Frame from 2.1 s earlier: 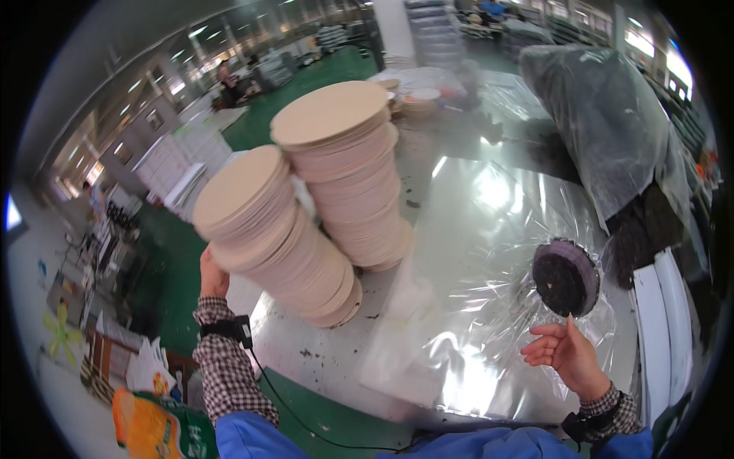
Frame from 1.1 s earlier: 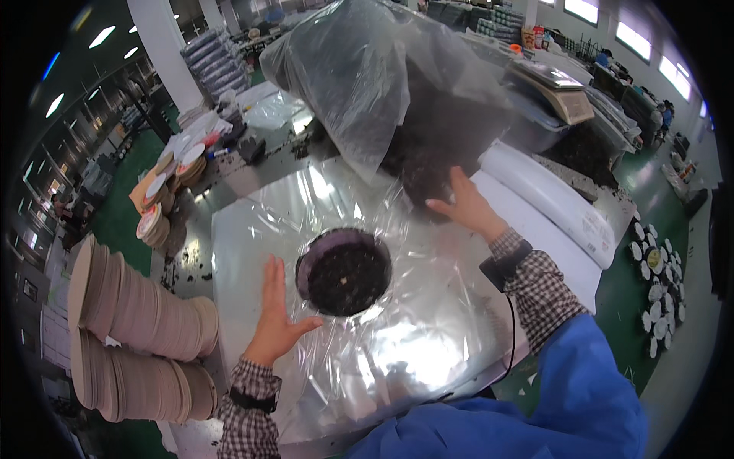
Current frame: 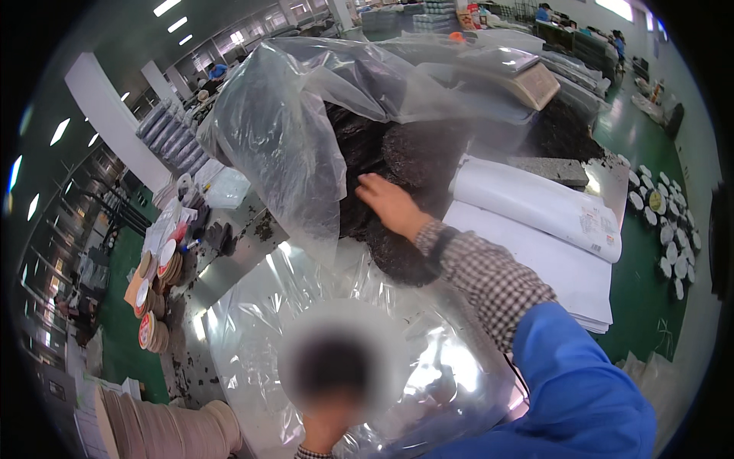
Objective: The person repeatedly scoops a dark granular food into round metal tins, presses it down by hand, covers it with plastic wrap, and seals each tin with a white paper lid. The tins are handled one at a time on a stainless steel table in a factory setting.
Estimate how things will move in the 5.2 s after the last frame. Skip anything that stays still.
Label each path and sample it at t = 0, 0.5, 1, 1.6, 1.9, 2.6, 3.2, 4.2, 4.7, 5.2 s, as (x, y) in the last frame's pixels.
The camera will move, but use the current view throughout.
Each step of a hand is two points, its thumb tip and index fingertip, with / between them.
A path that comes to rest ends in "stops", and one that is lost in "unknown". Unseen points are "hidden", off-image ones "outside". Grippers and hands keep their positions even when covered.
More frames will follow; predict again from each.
dark round seaweed cake: (404, 250) (404, 250) (406, 254) (319, 309) (334, 335) (215, 230) (316, 319) (369, 316) (337, 356) (343, 347)
left hand: (355, 401)/(356, 386) (351, 397)/(354, 383) (362, 398)/(362, 383) (300, 341)/(302, 323) (297, 356)/(296, 343) (186, 281)/(189, 254) (288, 360)/(274, 338) (271, 368)/(269, 360) (282, 377)/(275, 360) (307, 345)/(281, 320)
right hand: (370, 199)/(361, 192) (426, 171)/(419, 159) (414, 228)/(425, 195) (380, 254)/(369, 225) (370, 294)/(360, 280) (361, 268)/(346, 252) (369, 304)/(366, 283) (385, 294)/(378, 279) (356, 330)/(349, 304) (365, 322)/(356, 284)

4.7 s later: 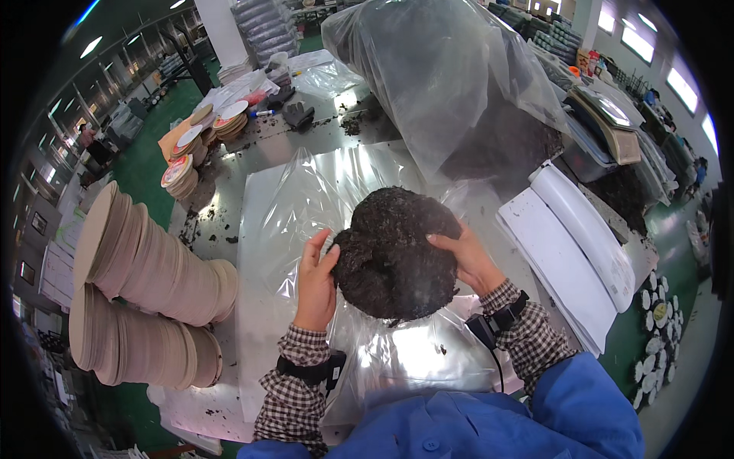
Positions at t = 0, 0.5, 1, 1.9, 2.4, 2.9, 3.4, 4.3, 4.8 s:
clear plastic wrap sheet: (378, 287) (378, 287) (378, 287) (378, 287) (378, 287) (378, 287) (378, 287) (393, 292) (362, 274)
dark round seaweed cake: (399, 252) (406, 248) (394, 275) (381, 269) (394, 267) (383, 283) (386, 280) (381, 277) (375, 278)
left hand: (337, 249)/(333, 231) (375, 230)/(360, 196) (364, 263)/(355, 244) (407, 300)/(406, 259) (397, 299)/(414, 257) (402, 317)/(407, 275) (405, 310)/(417, 267) (392, 310)/(412, 277) (354, 301)/(366, 288)
right hand: (430, 235)/(429, 212) (441, 231)/(443, 198) (419, 257)/(420, 219) (422, 291)/(426, 272) (494, 299)/(501, 296) (423, 205)/(405, 187) (440, 274)/(427, 266) (428, 305)/(444, 246) (390, 290)/(392, 278)

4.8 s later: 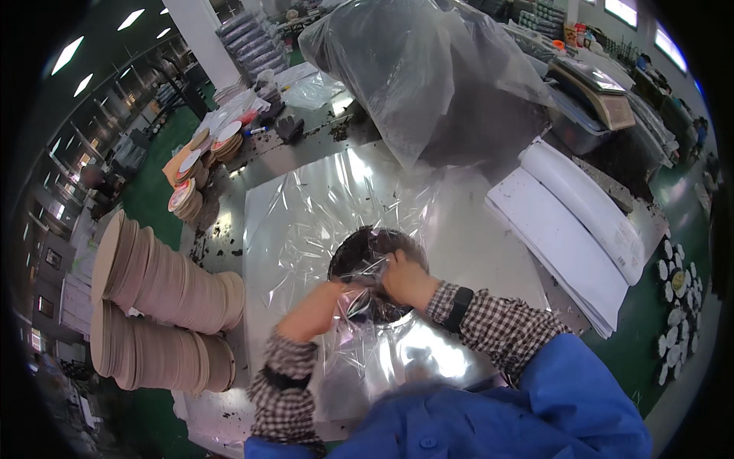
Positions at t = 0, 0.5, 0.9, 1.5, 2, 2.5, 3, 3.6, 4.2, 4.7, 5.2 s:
clear plastic wrap sheet: (365, 270) (357, 283) (377, 254) (377, 244) (384, 281) (392, 277) (400, 273) (394, 272) (394, 272) (398, 271) (401, 267)
dark round seaweed cake: (376, 272) (381, 272) (384, 278) (391, 276) stops
left hand: (351, 294)/(362, 281) (364, 362)/(346, 334) (380, 294)/(380, 281) (354, 247)/(346, 232) (380, 292)/(374, 268) (394, 285)/(383, 261) (394, 285)/(394, 254) (384, 275)/(385, 247) (381, 276)/(383, 247) (383, 275)/(384, 246) (396, 277)/(384, 255)
right hand: (392, 283)/(394, 272) (385, 289)/(383, 271) (433, 253)/(434, 247) (383, 289)/(388, 260) (401, 292)/(395, 274) (391, 252)/(389, 230) (597, 240)/(613, 217) (624, 280)/(625, 272) (623, 280)/(623, 272) (627, 279)/(628, 277) (578, 223)/(577, 190)

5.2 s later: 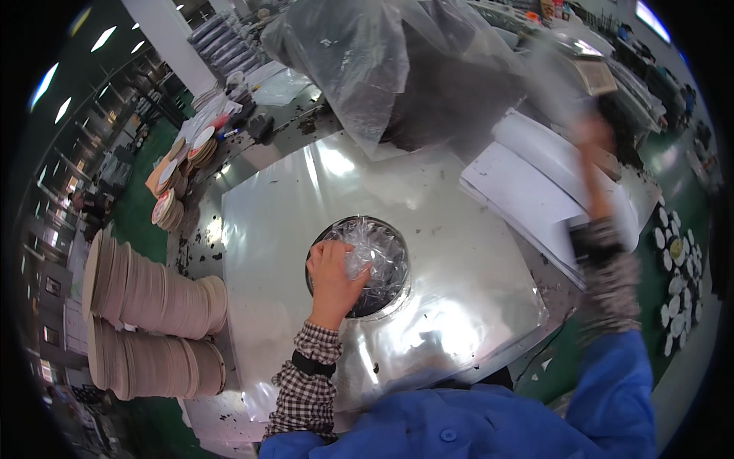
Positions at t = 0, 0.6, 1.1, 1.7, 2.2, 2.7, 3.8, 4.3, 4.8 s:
round metal ring mold: (359, 267) (359, 267) (359, 267) (359, 267) (404, 231) (426, 238) (343, 272) (478, 225) (383, 262)
clear plastic wrap sheet: (365, 259) (358, 266) (360, 276) (695, 206) hidden hidden hidden hidden hidden
round white paper label: (556, 80) (317, 263) (345, 281) (702, 204) hidden hidden hidden hidden hidden
clear plastic wrap sheet: hidden hidden hidden (385, 299) (385, 299) (384, 304) (326, 289) (335, 241) (329, 244)
left hand: (363, 271)/(347, 250) (342, 281)/(299, 248) (312, 277)/(317, 264) (477, 356)/(473, 341) (471, 345)/(462, 340) (466, 337)/(463, 337) (326, 262)/(345, 272) (264, 222)/(259, 225) (226, 161)/(237, 178)
right hand: (549, 190)/(544, 154) (341, 297)/(323, 262) (383, 223)/(390, 214) (548, 216)/(546, 183) (442, 270)/(450, 248) (468, 279)/(477, 256) (537, 176)/(526, 179) (508, 278)/(521, 264) (426, 314)/(432, 304)

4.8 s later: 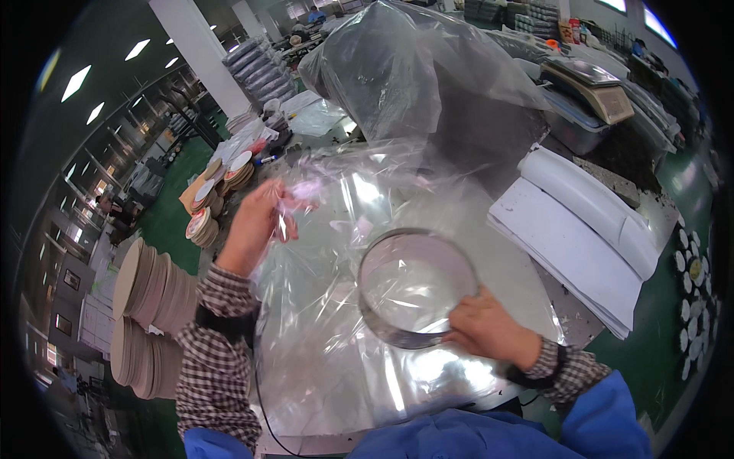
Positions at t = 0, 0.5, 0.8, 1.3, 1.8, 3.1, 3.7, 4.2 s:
round metal ring mold: (417, 288) (355, 268) stops
clear plastic wrap sheet: (367, 270) (381, 293) stops
tan cardboard disc: hidden (121, 344) (121, 344) (141, 273) (359, 272) hidden hidden hidden
dark round seaweed cake: hidden hidden hidden (490, 135) (424, 176) (374, 295) stops
left hand: (281, 187)/(289, 204) (382, 353)/(371, 305) (349, 318)/(309, 286) (194, 311)/(181, 299) (350, 308)/(345, 285) (291, 283)/(289, 289) (365, 312)/(364, 319) (385, 347)/(377, 337)
right hand: (451, 338)/(457, 329) (533, 225)/(531, 192) (521, 310)/(515, 281) (493, 167)/(503, 148) (458, 225)/(443, 210) (403, 254)/(401, 246) (491, 167)/(502, 156) (505, 156)/(507, 151)

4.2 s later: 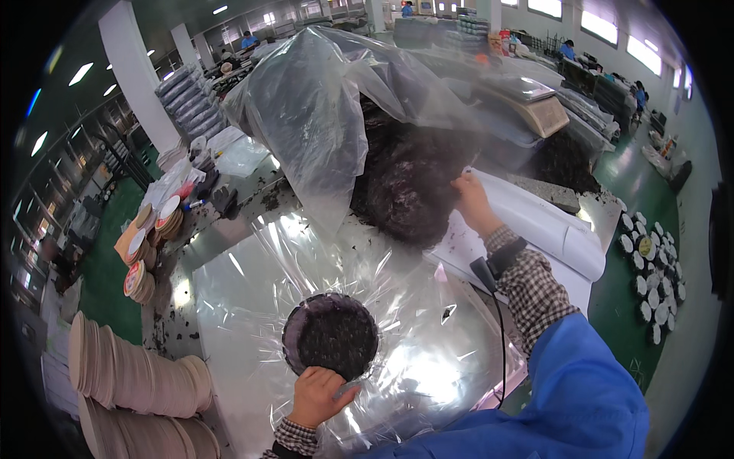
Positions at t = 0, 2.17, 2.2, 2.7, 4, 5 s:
clear plastic wrap sheet: (350, 335) (350, 335) (350, 335) (350, 335) (355, 335) (317, 356)
dark round seaweed cake: (413, 189) (334, 338) (332, 337) (330, 333) (331, 334) (346, 339)
left hand: (354, 390)/(343, 382) (350, 356)/(337, 340) (350, 357)/(336, 339) (369, 350)/(356, 310) (358, 339)/(347, 311) (341, 376)/(298, 354)
right hand: (450, 181)/(451, 176) (365, 352)/(366, 333) (364, 351)/(370, 331) (443, 280)/(460, 283) (487, 305)/(468, 292) (356, 370)/(352, 360)

